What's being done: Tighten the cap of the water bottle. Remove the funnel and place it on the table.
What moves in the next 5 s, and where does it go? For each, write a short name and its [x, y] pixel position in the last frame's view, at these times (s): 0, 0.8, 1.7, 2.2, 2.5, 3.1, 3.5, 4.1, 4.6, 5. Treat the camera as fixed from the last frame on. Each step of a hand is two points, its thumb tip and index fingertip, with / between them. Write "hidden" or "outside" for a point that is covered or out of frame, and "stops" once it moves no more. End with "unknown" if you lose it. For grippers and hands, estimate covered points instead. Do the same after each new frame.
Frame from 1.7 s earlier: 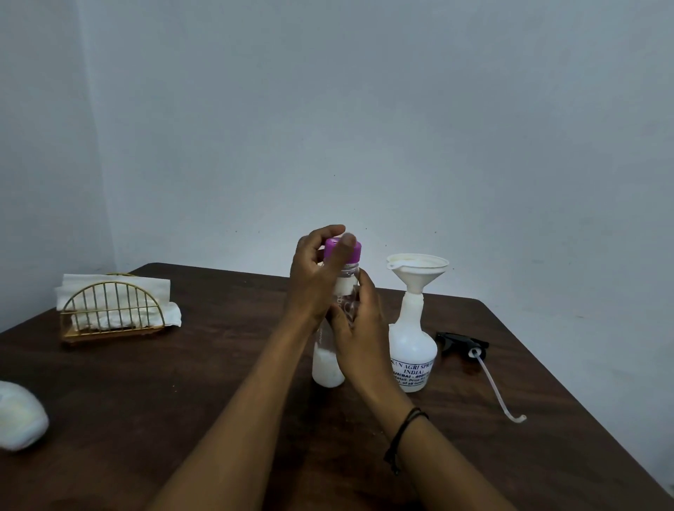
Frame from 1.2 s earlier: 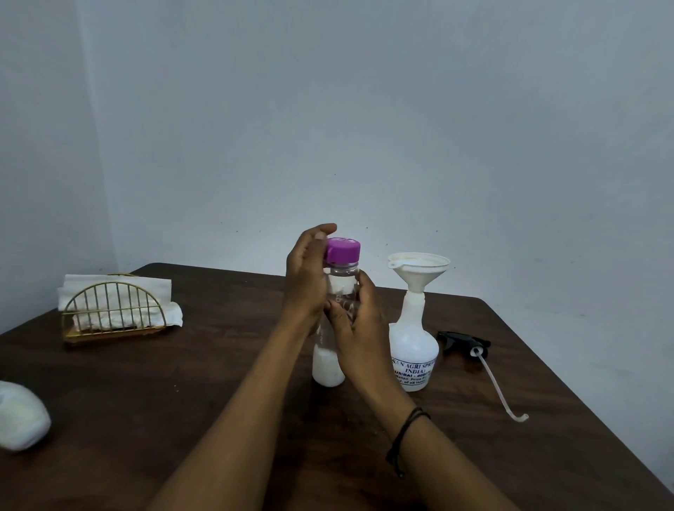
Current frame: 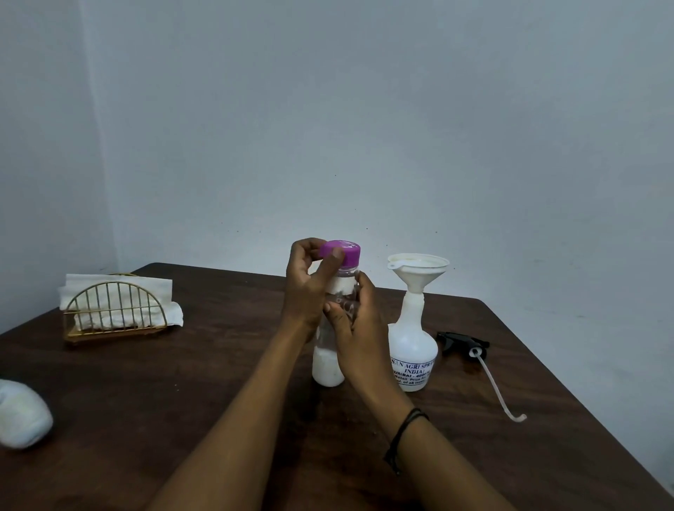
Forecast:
clear water bottle: [333, 321] [314, 282] [313, 278] [302, 280] stops
purple bottle cap: [341, 254] [307, 234] [316, 231] [303, 231] stops
white funnel: [418, 270] [418, 270] [418, 270] [418, 270] [420, 269] [422, 253] [365, 249] [332, 305] [327, 302] [327, 302]
left hand: [336, 242]/[331, 245] [331, 287]/[314, 260] [324, 291]/[309, 276] [318, 295]/[296, 274] [317, 296]/[295, 276] [320, 295]/[296, 275] [315, 294]/[293, 275] [314, 296]/[290, 277] [319, 292]/[286, 276] [304, 268]/[291, 262]
right hand: [330, 301]/[345, 270] [328, 322]/[347, 282] [359, 295]/[353, 286] [409, 286]/[438, 255] [414, 280]/[441, 257] [423, 266]/[442, 246] [373, 251]/[380, 252] [329, 315]/[344, 304] [344, 291]/[352, 298] [431, 264]/[430, 265]

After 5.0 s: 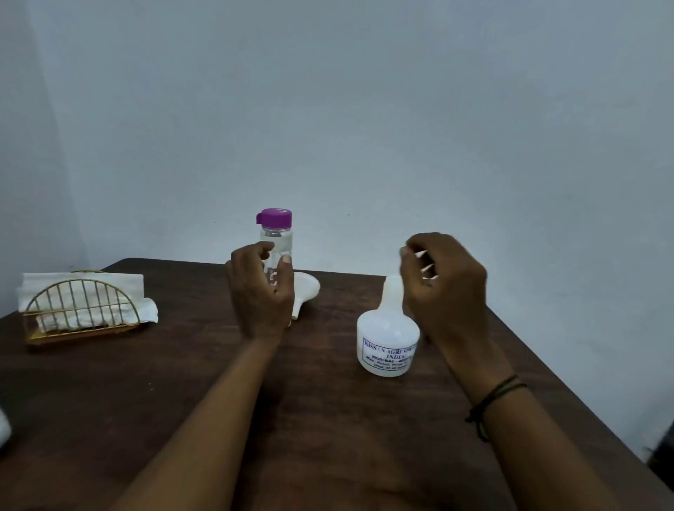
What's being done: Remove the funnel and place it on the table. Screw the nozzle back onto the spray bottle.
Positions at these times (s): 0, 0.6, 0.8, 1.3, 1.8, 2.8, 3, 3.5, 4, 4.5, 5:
black spray nozzle with tube: [451, 328] [446, 327] [444, 327] [461, 302] [484, 291] [508, 138] [488, 136] [422, 206] [394, 247] [396, 254] [395, 256]
white labelled spray bottle: [388, 337] [388, 337] [402, 340] [398, 339] [397, 339] [396, 338] [394, 338] [392, 340] stops
left hand: [282, 257]/[268, 251] [385, 303]/[374, 300] [393, 313]/[378, 301] [399, 328]/[382, 308] [400, 336]/[381, 314] [405, 323]/[393, 318] [405, 323]/[391, 316] [407, 323]/[393, 307] [403, 318]/[398, 307] [402, 315]/[398, 307] [399, 312]/[396, 313]
right hand: [410, 248]/[410, 249] [455, 329]/[451, 326] [449, 332]/[458, 336] [473, 308]/[474, 317] [477, 300]/[477, 298] [499, 174]/[498, 165] [481, 173]/[480, 163] [425, 232]/[423, 226] [393, 272]/[393, 270] [378, 278]/[396, 274] [384, 275]/[386, 271]

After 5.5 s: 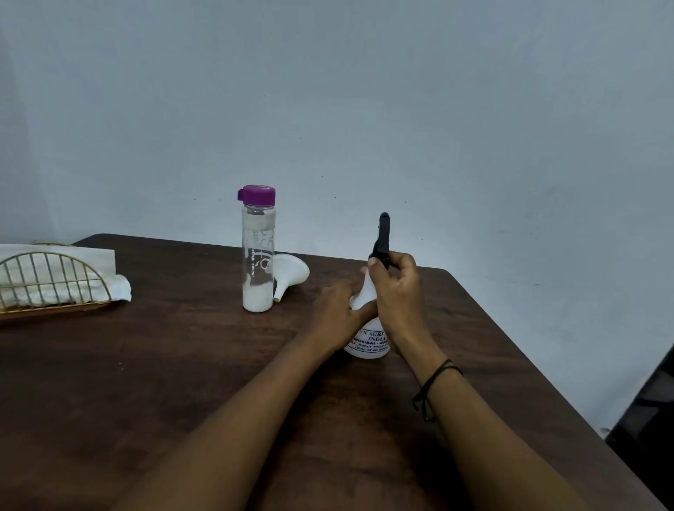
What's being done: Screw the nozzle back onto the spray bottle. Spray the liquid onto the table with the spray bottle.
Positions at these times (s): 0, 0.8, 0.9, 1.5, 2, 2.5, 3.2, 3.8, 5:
black spray nozzle with tube: [382, 238] [382, 239] [384, 240] [392, 242] [380, 301] [381, 309] [357, 319] [361, 303] [428, 261]
white labelled spray bottle: [368, 323] [369, 325] [368, 326] [387, 333] [491, 379] [508, 382] [485, 364] [475, 378] [480, 372]
left hand: [384, 293]/[377, 289] [384, 290]/[371, 298] [379, 286]/[370, 298] [327, 268]/[338, 269] [251, 278]/[258, 287] [253, 279]/[254, 295] [259, 285]/[260, 301] [260, 284]/[261, 300] [265, 289]/[260, 307]
right hand: [369, 256]/[370, 254] [364, 259]/[374, 260] [364, 259]/[377, 258] [370, 276]/[367, 265] [381, 341]/[392, 348] [384, 351]/[403, 361] [369, 355]/[383, 358] [359, 340]/[368, 354] [403, 293]/[404, 293]

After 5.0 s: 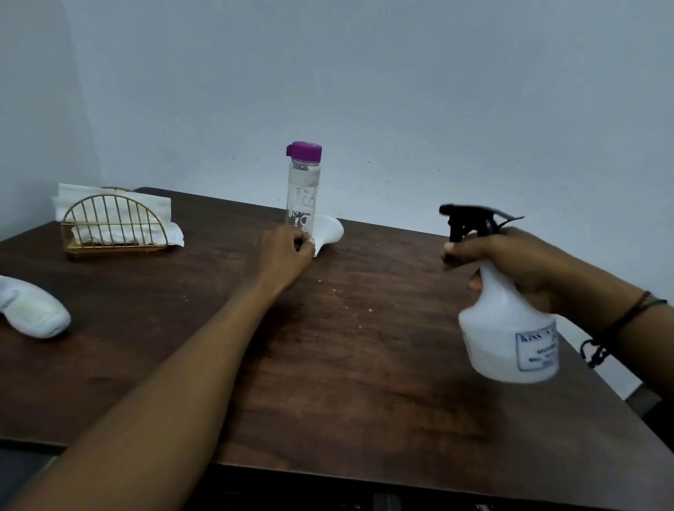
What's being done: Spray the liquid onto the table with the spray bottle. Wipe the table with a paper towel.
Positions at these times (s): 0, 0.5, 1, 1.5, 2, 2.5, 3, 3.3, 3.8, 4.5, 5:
black spray nozzle with tube: [472, 220] [477, 199] [466, 205] stops
white labelled spray bottle: [508, 329] [444, 276] stops
white paper towel: [114, 205] [114, 205] [114, 205] [114, 205] [114, 205] [108, 202] [123, 186] [171, 189] [318, 235] [331, 295] [352, 302]
left hand: [309, 243]/[305, 258] [317, 247]/[316, 256] [316, 247]/[316, 254] [303, 234]/[305, 237] [218, 202]/[227, 208] [167, 224]/[163, 213] [164, 220]/[157, 210] [180, 203]/[178, 206] [306, 240]/[308, 220] [294, 246]/[295, 238] [297, 244]/[296, 236]
right hand: [445, 250]/[443, 251] [448, 205]/[454, 204] [456, 218]/[492, 216] [321, 267]/[323, 266] [196, 196]/[200, 199] [180, 206]/[164, 205] [172, 184]/[172, 185] [209, 189]/[209, 178] [321, 260]/[332, 219] [325, 329]/[322, 314] [339, 292]/[344, 276]

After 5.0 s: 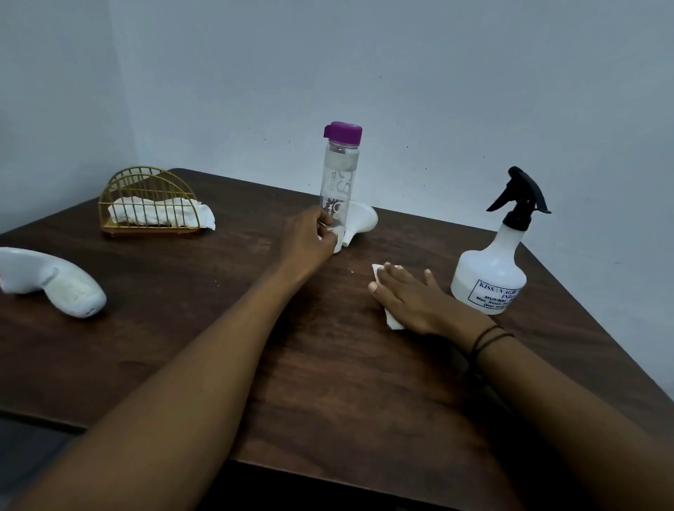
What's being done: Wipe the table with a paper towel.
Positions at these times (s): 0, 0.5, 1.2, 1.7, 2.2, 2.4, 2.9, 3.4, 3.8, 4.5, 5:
white paper towel: [388, 297] [384, 279] [420, 369] [398, 350] [360, 277] [386, 274] [358, 325] [411, 298] [330, 324] [354, 270] [408, 321]
left hand: [330, 231]/[329, 223] [334, 230]/[332, 223] [335, 234]/[335, 226] [338, 234]/[335, 229] [334, 233]/[334, 227] [336, 231]/[334, 227] [335, 235]/[336, 232] [337, 237]/[339, 236] stops
right hand: [372, 285]/[378, 268] [365, 302]/[364, 276] [410, 364]/[386, 328] [395, 338]/[384, 333] [364, 273]/[361, 272] [394, 276]/[393, 284] [363, 335]/[352, 333] [422, 303]/[424, 308] [339, 328]/[330, 333] [364, 279]/[356, 280] [419, 329]/[400, 325]

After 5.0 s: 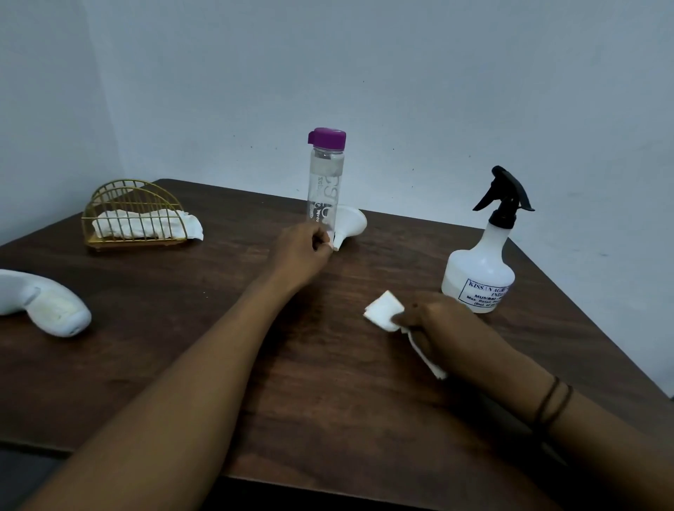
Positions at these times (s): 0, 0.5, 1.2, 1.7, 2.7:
white paper towel: [398, 325] [312, 315] [410, 308] [522, 341] outside
left hand: [326, 245]/[326, 244] [330, 248]/[328, 247] [389, 263]/[386, 270] [434, 284]/[439, 286] outside
right hand: [410, 332]/[392, 329] [333, 317]/[316, 320] [415, 290]/[400, 283] [538, 327]/[522, 311] outside

